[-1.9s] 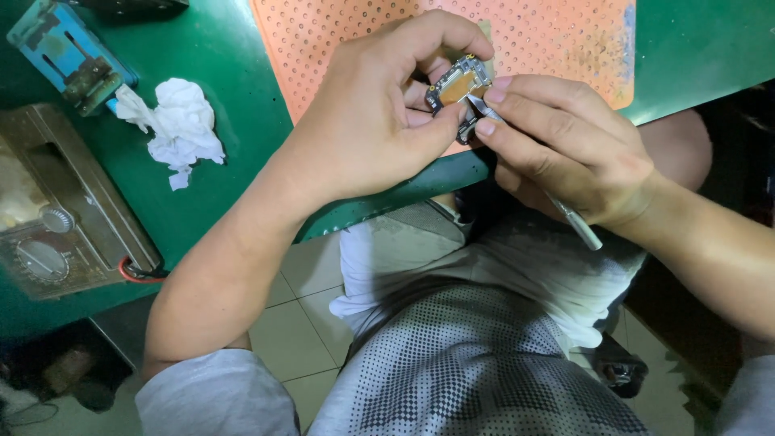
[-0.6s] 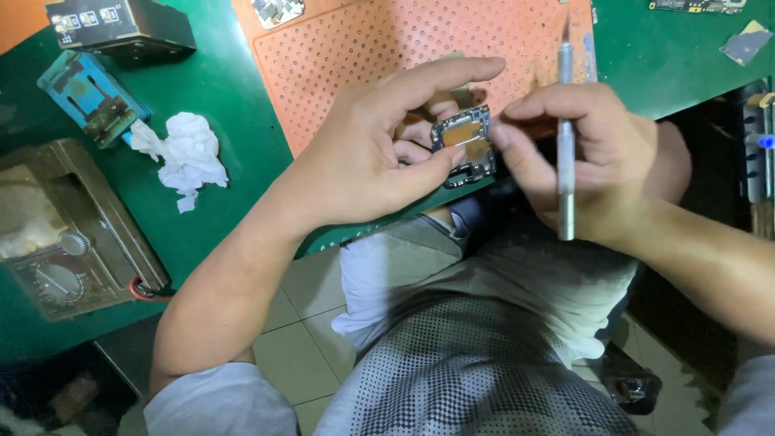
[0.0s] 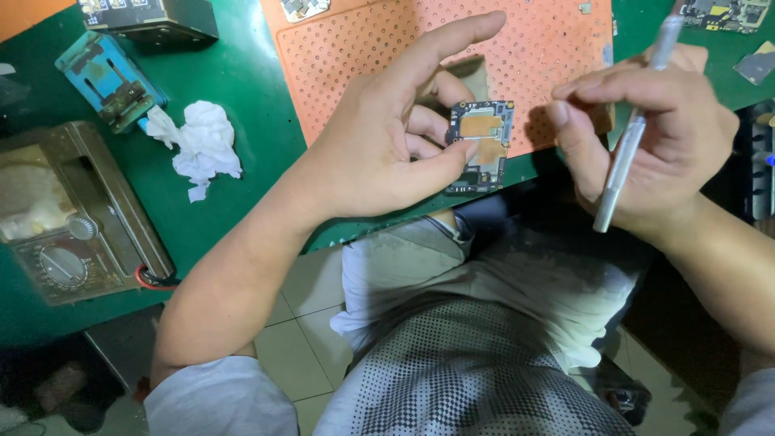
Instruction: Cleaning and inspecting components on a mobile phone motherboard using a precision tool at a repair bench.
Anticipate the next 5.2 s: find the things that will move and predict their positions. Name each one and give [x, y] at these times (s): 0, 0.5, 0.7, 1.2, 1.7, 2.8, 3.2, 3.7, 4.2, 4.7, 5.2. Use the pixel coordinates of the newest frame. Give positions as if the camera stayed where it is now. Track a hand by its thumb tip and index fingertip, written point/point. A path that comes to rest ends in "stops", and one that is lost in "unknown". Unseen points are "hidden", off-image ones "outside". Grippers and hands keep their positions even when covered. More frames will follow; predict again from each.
phone motherboard with copper foil: [480, 147] [487, 148] [487, 151] [487, 146] [507, 130] [488, 140] [489, 140] [489, 141] [490, 145] [486, 145] [464, 89]
silver precision knife: [637, 121] [600, 147] [588, 158] [604, 145] [637, 136] [603, 151] [607, 151] [606, 152] [608, 150] [601, 149] [645, 126]
left hand: [466, 148]/[495, 26] [473, 151]/[493, 23] [470, 149]/[499, 25] [472, 172]/[498, 19] [471, 173]/[505, 10] [483, 150]/[476, 2] [481, 156]/outside [462, 161]/outside [456, 120]/outside [455, 118]/[467, 0] [440, 90]/[476, 53]
right hand: [566, 98]/[597, 88] [503, 183]/[553, 147] [497, 183]/[546, 156] [494, 182]/[562, 154] [508, 171]/[593, 142] [485, 178]/[556, 153] [486, 177]/[562, 149] [489, 179]/[556, 151] [488, 180]/[563, 148] [486, 183]/[552, 147] [570, 125]/[603, 113]

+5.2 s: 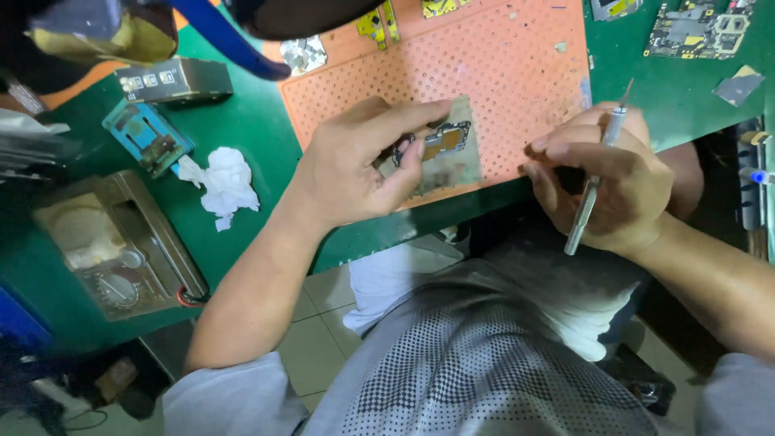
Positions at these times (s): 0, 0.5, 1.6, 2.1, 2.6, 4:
phone motherboard with copper foil: [436, 142] [426, 171] [426, 135] [428, 136] [428, 140] [455, 157]
silver precision knife: [598, 167] [599, 179] [586, 160] [574, 159] [567, 160] [549, 162]
left hand: [416, 142]/[443, 113] [395, 148]/[406, 140] [422, 149]/[405, 121] [413, 169]/[405, 146] [416, 174]/[400, 131] [430, 179]/[432, 136]
right hand: [536, 163]/[560, 157] [551, 163]/[557, 154] [535, 158]/[540, 147] [524, 157]/[531, 139] [518, 165]/[524, 149] [491, 183]/[509, 140]

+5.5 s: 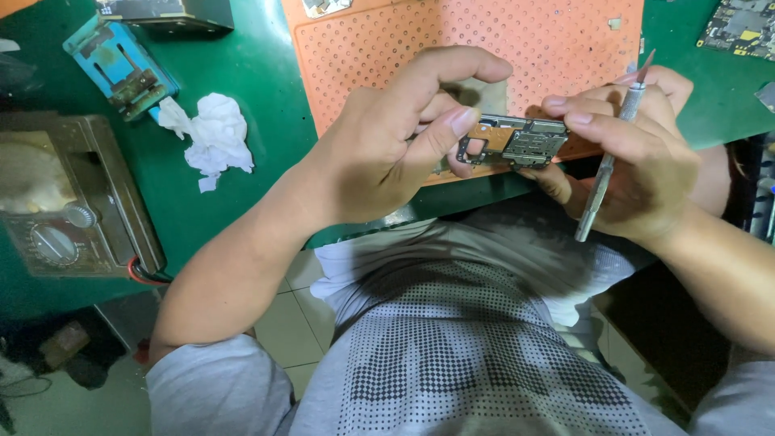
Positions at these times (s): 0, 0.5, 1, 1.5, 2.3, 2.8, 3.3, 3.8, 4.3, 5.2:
phone motherboard with copper foil: [513, 142] [515, 149] [516, 152] [517, 150] [516, 149] [511, 143] [467, 126] [458, 118] [459, 112] [469, 119]
silver precision knife: [614, 148] [610, 149] [612, 147] [617, 154] [614, 158] [611, 150] [582, 176] [584, 175] [587, 182] [579, 191]
left hand: [469, 114]/[498, 78] [468, 124]/[502, 85] [473, 129]/[508, 85] [472, 128]/[511, 80] [472, 138]/[500, 56] [495, 161]/[501, 57] [474, 126]/[453, 0] [466, 130]/outside [446, 148]/outside [454, 159]/[458, 3]
right hand: [530, 172]/[576, 124] [532, 181]/[569, 119] [534, 182]/[570, 122] [528, 170]/[580, 128] [523, 169]/[573, 132] [520, 177]/[566, 127] [521, 177]/[533, 150] [527, 181]/[535, 154] [532, 183]/[542, 159] [523, 205]/[534, 168]

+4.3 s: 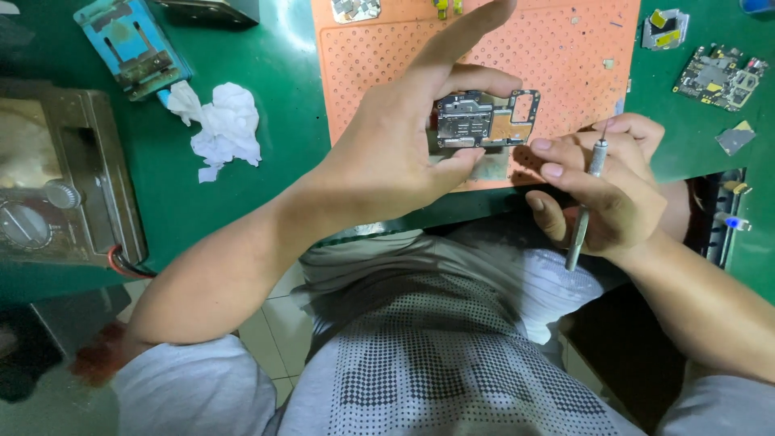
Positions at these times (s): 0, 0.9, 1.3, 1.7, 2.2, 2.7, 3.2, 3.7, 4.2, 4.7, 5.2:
phone motherboard with copper foil: [487, 120] [489, 129] [491, 131] [492, 132] [491, 133] [492, 135] [492, 134] [491, 135] [491, 134] [495, 147] [489, 149]
silver precision knife: [587, 196] [580, 204] [581, 203] [582, 205] [581, 206] [581, 209] [581, 209] [582, 209] [581, 208] stops
left hand: [468, 153]/[505, 16] [476, 163]/[499, 22] [496, 163]/[500, 16] [504, 164]/[498, 9] [492, 170]/[501, 9] [498, 172]/[503, 7] [494, 171]/[504, 7] [489, 172]/[503, 5] [494, 173]/[504, 7] [505, 146]/[532, 85] [506, 154]/[528, 105]
right hand: [536, 195]/[548, 173] [527, 214]/[540, 181] [528, 215]/[541, 183] [527, 216]/[543, 185] [530, 216]/[542, 186] [531, 217]/[540, 186] [529, 216]/[542, 186] [529, 221]/[543, 189] [528, 221]/[542, 190] [525, 220]/[543, 189] [519, 218]/[537, 186]

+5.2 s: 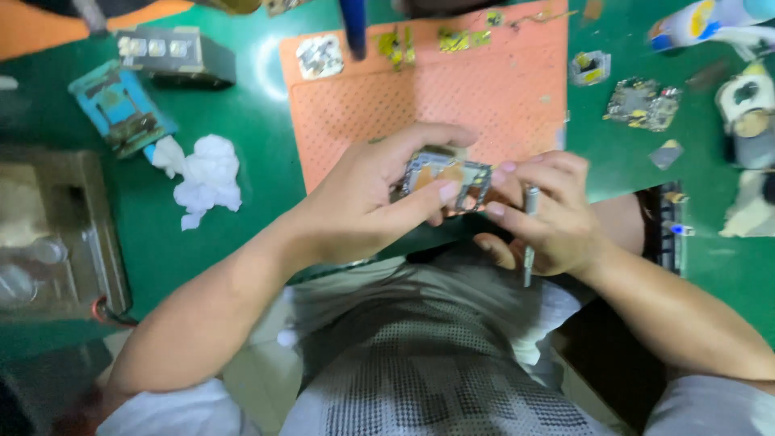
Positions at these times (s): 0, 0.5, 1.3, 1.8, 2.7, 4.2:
phone motherboard with copper foil: [444, 180] [448, 185] [456, 161] [456, 157] [456, 157] [463, 179]
silver precision knife: [530, 230] [538, 233] outside outside outside [539, 182]
left hand: [452, 185]/[470, 142] [461, 201]/[454, 181] [449, 181]/[440, 91] [446, 177]/[440, 88] [444, 177]/[436, 89] [447, 159]/[434, 73]
right hand: [483, 240]/[493, 210] [489, 240]/[496, 209] [755, 191]/[747, 151] outside outside [475, 207]/[495, 164]

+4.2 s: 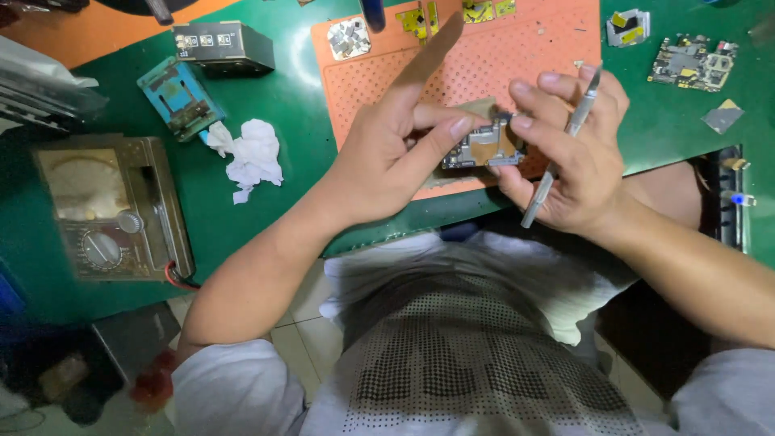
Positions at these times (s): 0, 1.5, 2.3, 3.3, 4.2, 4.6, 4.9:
silver precision knife: [563, 145] [575, 155] [574, 154] [569, 157] stops
left hand: [465, 124]/[451, 40] [462, 140]/[440, 38] [466, 148]/[442, 31] [470, 162]/[443, 54] [473, 158]/[443, 43] [461, 157]/[441, 42] [457, 155]/[443, 42]
right hand: [497, 174]/[517, 130] [498, 176]/[533, 146] [503, 180]/[525, 145] stops

